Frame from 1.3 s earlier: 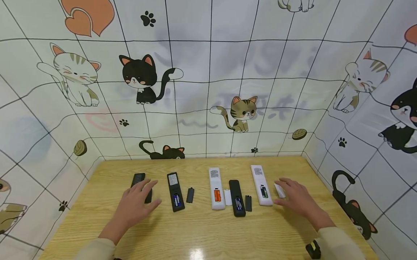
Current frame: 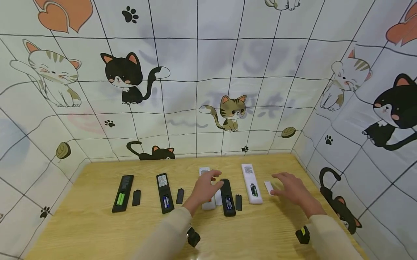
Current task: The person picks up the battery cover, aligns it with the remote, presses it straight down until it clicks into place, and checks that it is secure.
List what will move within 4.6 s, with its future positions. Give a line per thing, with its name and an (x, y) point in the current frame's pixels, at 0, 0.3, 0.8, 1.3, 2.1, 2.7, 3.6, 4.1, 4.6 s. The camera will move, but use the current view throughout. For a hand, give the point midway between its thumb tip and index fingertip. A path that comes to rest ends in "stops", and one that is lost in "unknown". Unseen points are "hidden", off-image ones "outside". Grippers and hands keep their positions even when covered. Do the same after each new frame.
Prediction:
white remote with dark batteries: (251, 183) (251, 183) (251, 183) (251, 184) (253, 184) (254, 185) (248, 178) (228, 174) (212, 180)
white battery cover: (269, 188) (269, 188) (269, 188) (269, 188) (269, 188) (270, 188) (269, 188) (259, 188) (246, 190)
left hand: (225, 178) (241, 180) (252, 185) (256, 190) (257, 189) (258, 191) (255, 189) (234, 182) (218, 188)
right hand: (274, 184) (274, 185) (273, 185) (271, 185) (270, 186) (271, 188) (271, 184) (260, 183) (247, 186)

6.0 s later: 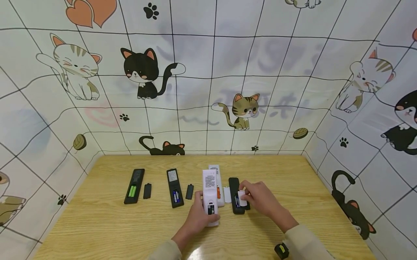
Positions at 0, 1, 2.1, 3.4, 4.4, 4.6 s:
white battery cover: (242, 198) (231, 204) (214, 209) (211, 211) stops
left hand: (216, 204) (209, 191) (209, 188) stops
right hand: (243, 195) (231, 200) (216, 206) (213, 209) stops

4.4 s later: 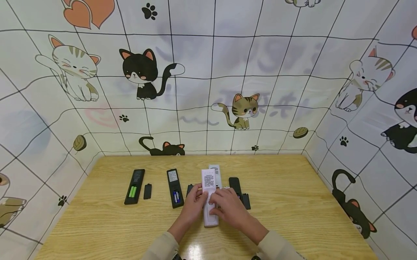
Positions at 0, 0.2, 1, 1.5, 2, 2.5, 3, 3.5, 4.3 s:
right hand: (213, 210) (213, 209) (213, 209) (215, 203) stops

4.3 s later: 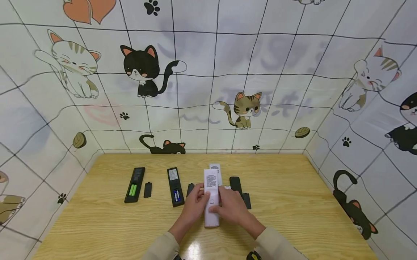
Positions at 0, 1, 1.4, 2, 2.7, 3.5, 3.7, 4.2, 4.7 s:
white remote with dark batteries: (211, 198) (211, 199) (213, 198) (224, 193) (254, 192) (269, 195) (270, 198) stops
left hand: (211, 188) (211, 188) (212, 187) (223, 183) (252, 183) (269, 188) (269, 190) (265, 192) (261, 186)
right hand: (214, 202) (214, 202) (218, 195) (245, 182) (279, 181) (287, 186) (288, 186) (287, 187) (283, 186)

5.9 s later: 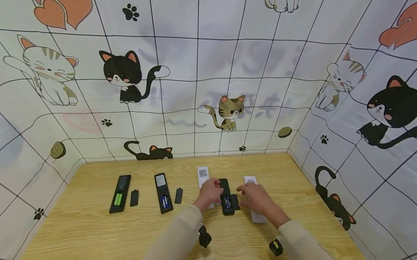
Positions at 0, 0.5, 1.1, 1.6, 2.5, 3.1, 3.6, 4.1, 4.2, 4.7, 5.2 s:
black remote with rounded ends: (226, 196) (226, 196) (227, 197) (228, 196) (228, 196) (229, 196) (228, 192) (228, 192) (228, 192) (225, 189) (214, 191)
left hand: (225, 187) (224, 186) (226, 186) (228, 186) (230, 183) (230, 183) (229, 181) (230, 179) (230, 179) (226, 175) (216, 176)

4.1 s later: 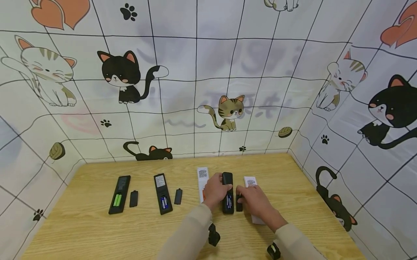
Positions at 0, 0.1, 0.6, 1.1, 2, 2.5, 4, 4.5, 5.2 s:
black remote with rounded ends: (227, 193) (227, 192) (225, 190) (214, 191) (200, 202) stops
black battery cover: (239, 203) (240, 203) (241, 198) (234, 201) (214, 205) (211, 209) (202, 214) stops
left hand: (230, 180) (230, 179) (226, 176) (216, 177) (201, 189) stops
right hand: (240, 199) (240, 198) (242, 193) (234, 196) (216, 201) (212, 205) (204, 211) stops

